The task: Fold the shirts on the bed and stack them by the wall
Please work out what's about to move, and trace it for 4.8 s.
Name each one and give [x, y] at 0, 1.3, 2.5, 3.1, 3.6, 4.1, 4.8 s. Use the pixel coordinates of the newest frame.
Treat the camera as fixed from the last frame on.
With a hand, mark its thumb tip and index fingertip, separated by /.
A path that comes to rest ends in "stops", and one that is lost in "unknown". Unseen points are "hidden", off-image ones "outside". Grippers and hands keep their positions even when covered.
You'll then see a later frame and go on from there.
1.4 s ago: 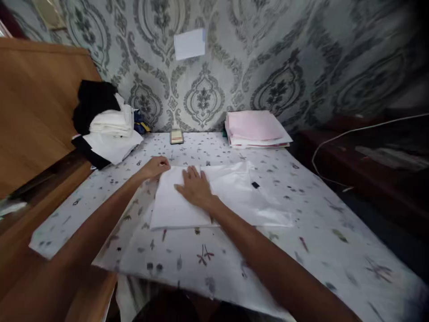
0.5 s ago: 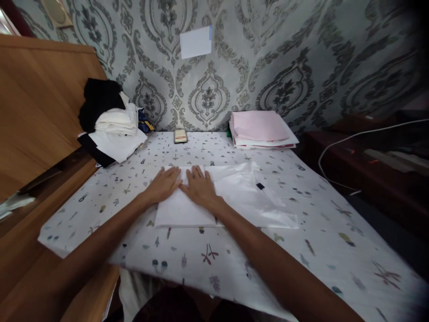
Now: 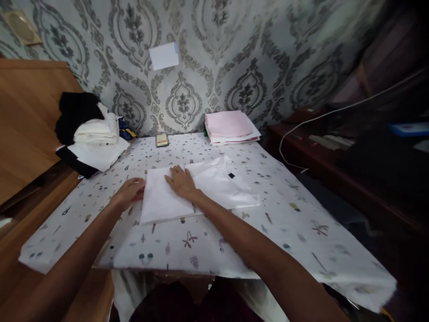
white shirt: [196, 190] [234, 182] [225, 183] [222, 183] [228, 185] [225, 182] [229, 182]
left hand: [149, 181]/[147, 180] [241, 169]/[234, 162] [201, 157]/[200, 160] [202, 156]/[199, 159] [213, 210]/[211, 205] [203, 210]/[204, 210] [207, 195]/[200, 187]
right hand: [166, 175]/[169, 170] [250, 150]/[225, 154] [220, 166]/[220, 159] [218, 167]/[219, 160] [213, 169]/[213, 160] [205, 182]/[203, 171] [220, 165]/[216, 159]

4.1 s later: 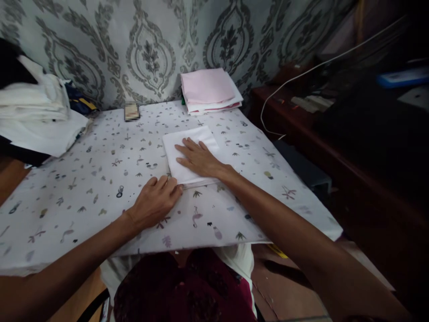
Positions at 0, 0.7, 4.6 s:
white shirt: [192, 157] [199, 158] [209, 84]
black shirt: [9, 63] [9, 63] outside
left hand: [174, 189]/[177, 189] [179, 173]/[171, 164] outside
right hand: [177, 159]/[176, 146] [196, 137]/[193, 131] unknown

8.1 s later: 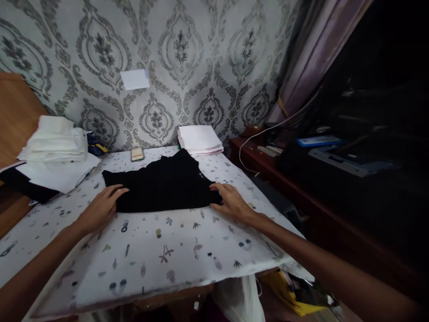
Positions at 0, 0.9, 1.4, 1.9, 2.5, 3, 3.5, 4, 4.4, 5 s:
black shirt: [164, 185] [155, 201] [152, 211] [154, 215] [157, 212] [151, 206] [148, 205] [152, 207] stops
left hand: [114, 203]/[127, 192] [73, 255]/[88, 246] [101, 181]/[95, 178] [98, 176]/[94, 179] [143, 183]/[145, 176] [123, 192]/[121, 185] [138, 261]/[152, 245] [86, 257]/[95, 232] [79, 264]/[92, 261] [122, 225]/[122, 233]
right hand: [214, 203]/[208, 189] [224, 226]/[220, 229] [191, 162]/[194, 160] [189, 160]/[193, 160] [177, 172]/[178, 165] [187, 180]/[186, 172] [209, 273]/[196, 255] [212, 229]/[203, 224] [181, 254]/[175, 244] [167, 202]/[163, 203]

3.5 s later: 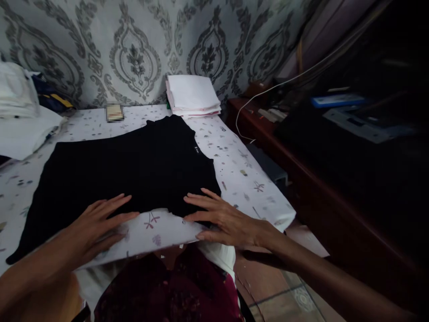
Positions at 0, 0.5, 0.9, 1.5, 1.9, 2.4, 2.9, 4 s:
black shirt: [127, 174] [135, 176] [134, 172] [134, 174] [144, 183] [153, 177] [143, 182] [144, 181]
left hand: [121, 231]/[136, 214] [62, 228]/[70, 203] [51, 239]/[70, 232] [97, 197]/[100, 204] [146, 125]/[148, 126] [167, 118]/[163, 118] [172, 143]/[172, 146] [54, 153]/[64, 152]
right hand: [197, 239]/[184, 223] [202, 197]/[193, 192] [168, 223]/[163, 212] [152, 170]/[147, 171] [181, 138]/[177, 136] [182, 137]/[180, 133] [193, 132]/[187, 134] [185, 144]/[178, 145]

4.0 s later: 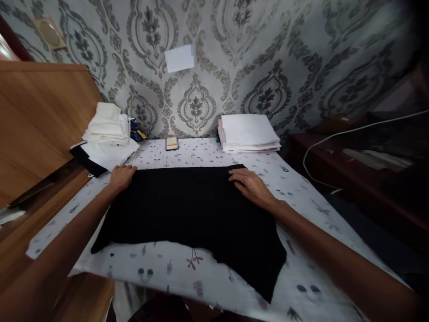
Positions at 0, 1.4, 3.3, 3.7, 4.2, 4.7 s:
black shirt: [188, 210] [186, 211] [179, 194] [186, 194] [185, 193] [178, 195]
left hand: [131, 171]/[135, 171] [143, 180]/[138, 172] [121, 196]/[121, 192] [121, 196]/[117, 190] [144, 210]/[143, 193] [138, 212]/[142, 194]
right hand: [235, 181]/[227, 181] [226, 177]/[230, 165] [252, 200]/[253, 190] [251, 198]/[252, 192] [222, 204]/[219, 186] [232, 195]/[228, 184]

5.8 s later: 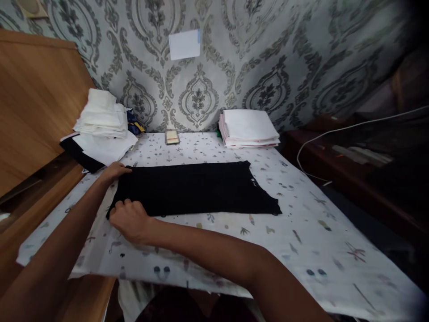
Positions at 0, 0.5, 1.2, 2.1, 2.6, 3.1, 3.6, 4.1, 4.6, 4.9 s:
black shirt: [191, 189] [203, 188] [214, 189] [213, 188] [211, 189] [213, 188] stops
right hand: [119, 216]/[117, 216] [148, 201]/[153, 198] [203, 206]/[203, 192] [191, 173]/[186, 165] [184, 176]/[184, 167] unknown

